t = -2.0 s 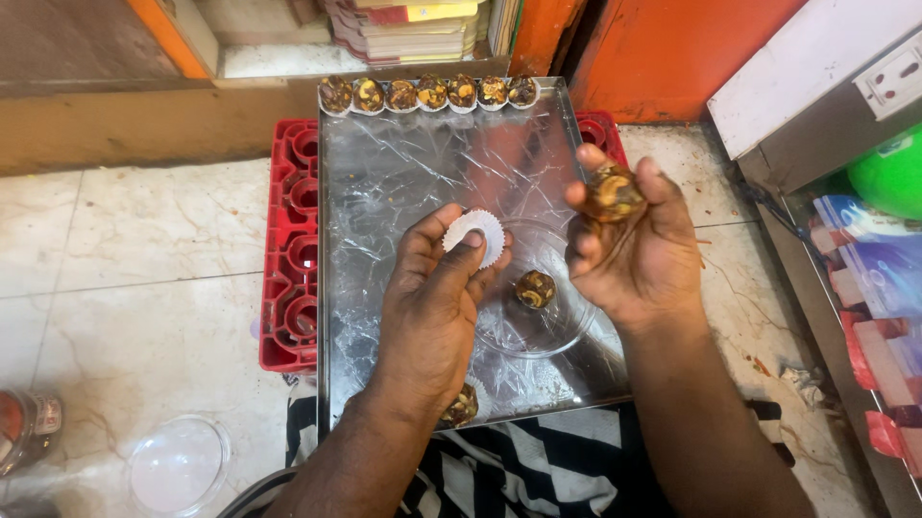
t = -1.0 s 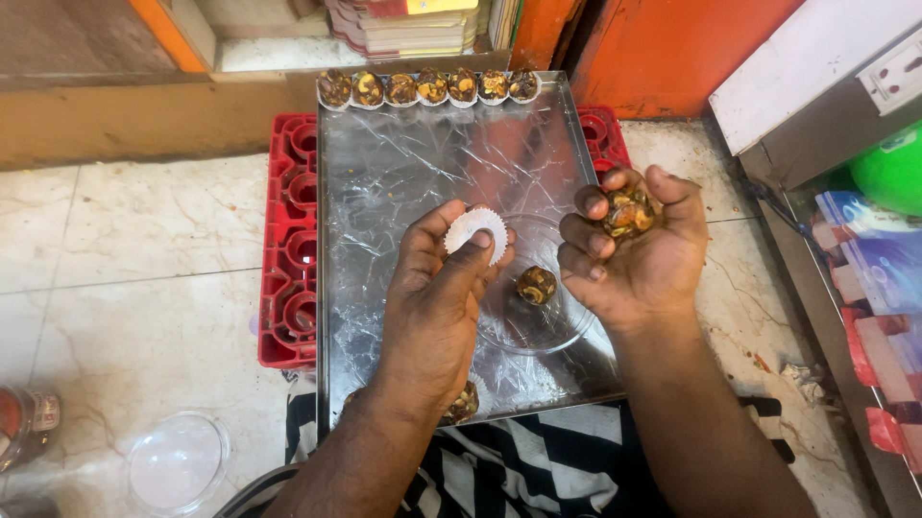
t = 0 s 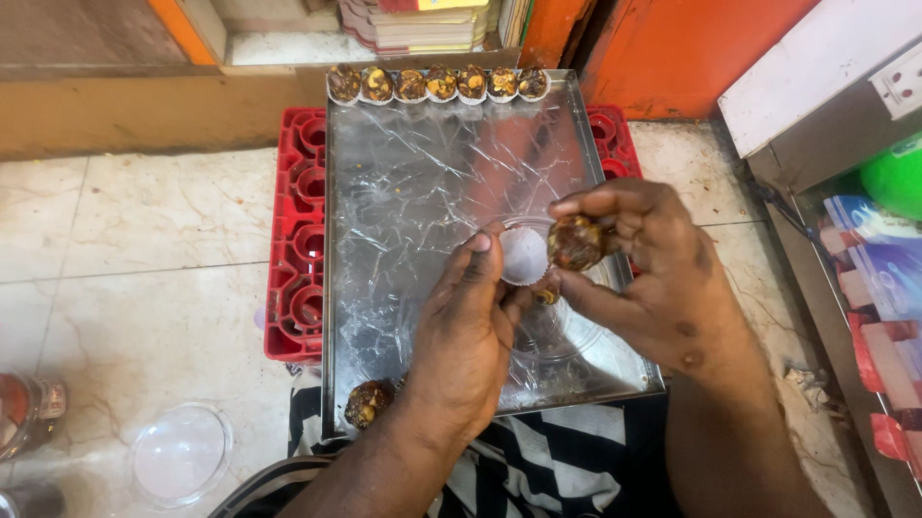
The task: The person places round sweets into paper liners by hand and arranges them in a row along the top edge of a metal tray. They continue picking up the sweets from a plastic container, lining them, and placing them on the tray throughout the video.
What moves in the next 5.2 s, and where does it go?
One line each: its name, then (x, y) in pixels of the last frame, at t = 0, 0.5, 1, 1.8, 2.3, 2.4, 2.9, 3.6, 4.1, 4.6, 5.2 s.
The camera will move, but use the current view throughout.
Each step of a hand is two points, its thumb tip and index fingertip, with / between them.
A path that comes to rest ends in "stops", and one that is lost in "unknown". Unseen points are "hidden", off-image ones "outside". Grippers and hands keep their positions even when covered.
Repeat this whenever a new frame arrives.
round brown nut sweet: (575, 242) (535, 266) (536, 273) (569, 80) (564, 83) stops
white fluted paper liner: (523, 255) (528, 274) (537, 286) (565, 89) stops
left hand: (474, 242)/(512, 225) (483, 252)/(524, 234) (486, 250)/(517, 233) (544, 283)/(520, 244) (550, 283)/(525, 249) (552, 284)/(527, 249) (469, 249)/(480, 225) (251, 342)/(244, 326) (271, 321)/(270, 324) (279, 329)/(262, 326) (209, 220)/(194, 239)
right hand: (566, 271)/(591, 205) (520, 306)/(522, 242) (519, 317)/(520, 239) (563, 101)/(569, 63) (556, 101)/(570, 67) (555, 102)/(567, 68) (563, 112)/(587, 50) (580, 224)/(592, 206) (568, 231)/(582, 212) (567, 227)/(578, 210) (625, 202)/(627, 197)

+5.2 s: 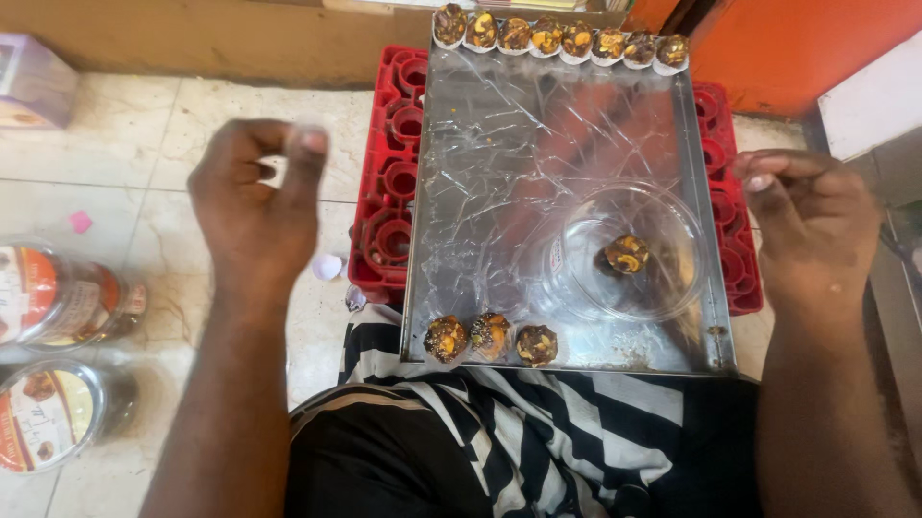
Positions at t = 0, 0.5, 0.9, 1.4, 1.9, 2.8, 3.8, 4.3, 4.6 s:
round brown nut sweet: (625, 255) (625, 255) (625, 255) (625, 255) (676, 251) (792, 242) (793, 239) (815, 189) (840, 241)
white fluted paper liner: (274, 170) (648, 268) (593, 273) (563, 252) (529, 237) (507, 120) (561, 147) (613, 179) (646, 198)
left hand: (326, 135)/(305, 153) (653, 333)/(636, 282) (586, 283)/(585, 249) (559, 258)/(557, 224) (533, 242)/(535, 199) (481, 137)/(499, 101) (527, 122)/(545, 106) (587, 161)/(588, 148) (608, 178)/(624, 162)
right hand: (750, 182)/(751, 178) (671, 276)/(662, 236) (633, 292)/(630, 264) (681, 242)/(683, 221) (620, 297)/(585, 258) (886, 158)/(833, 233) (854, 165)/(825, 230) (867, 156)/(807, 166) outside/(875, 225)

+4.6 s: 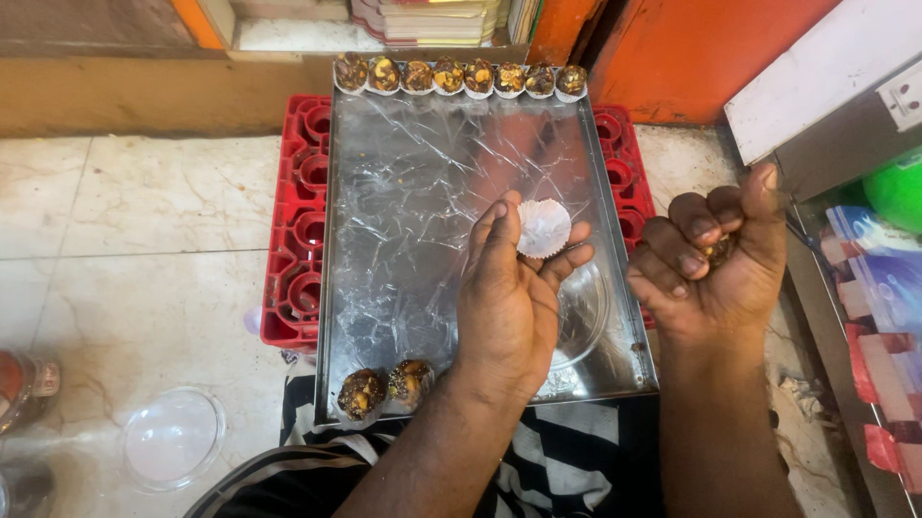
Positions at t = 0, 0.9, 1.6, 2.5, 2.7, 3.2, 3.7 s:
round brown nut sweet: (716, 249) (665, 259) (579, 252) (578, 252) (548, 162) (372, 110) (354, 101)
white fluted paper liner: (542, 227) (566, 241) (575, 262) (580, 256) (541, 164) (366, 114) (349, 105)
left hand: (500, 213)/(521, 194) (531, 219)/(555, 207) (533, 226)/(573, 216) (503, 209)/(539, 193) (363, 148)/(372, 133) (346, 183)/(308, 164) (348, 179)/(311, 163)
right hand: (769, 177)/(737, 233) (674, 203)/(673, 225) (568, 291)/(581, 227) (573, 285)/(583, 215) (537, 205)/(546, 146) (381, 137)/(373, 93) (359, 121)/(366, 83)

